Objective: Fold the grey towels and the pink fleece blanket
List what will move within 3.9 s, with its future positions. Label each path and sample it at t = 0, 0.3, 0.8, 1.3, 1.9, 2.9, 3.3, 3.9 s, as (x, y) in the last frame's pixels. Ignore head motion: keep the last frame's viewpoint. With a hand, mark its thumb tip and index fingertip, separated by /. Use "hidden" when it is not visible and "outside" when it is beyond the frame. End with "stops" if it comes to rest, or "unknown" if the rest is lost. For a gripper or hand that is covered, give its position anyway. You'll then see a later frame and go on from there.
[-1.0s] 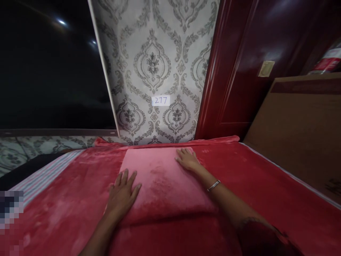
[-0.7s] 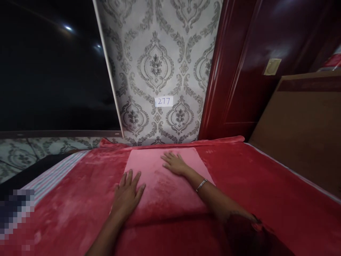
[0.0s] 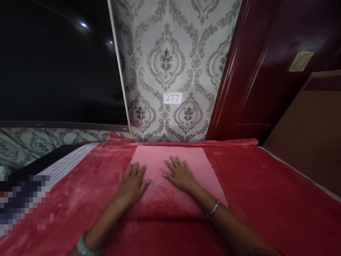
left hand: (148, 179)/(145, 167) (168, 166)/(170, 158) (140, 149)/(137, 146) (157, 170)/(155, 159) unknown

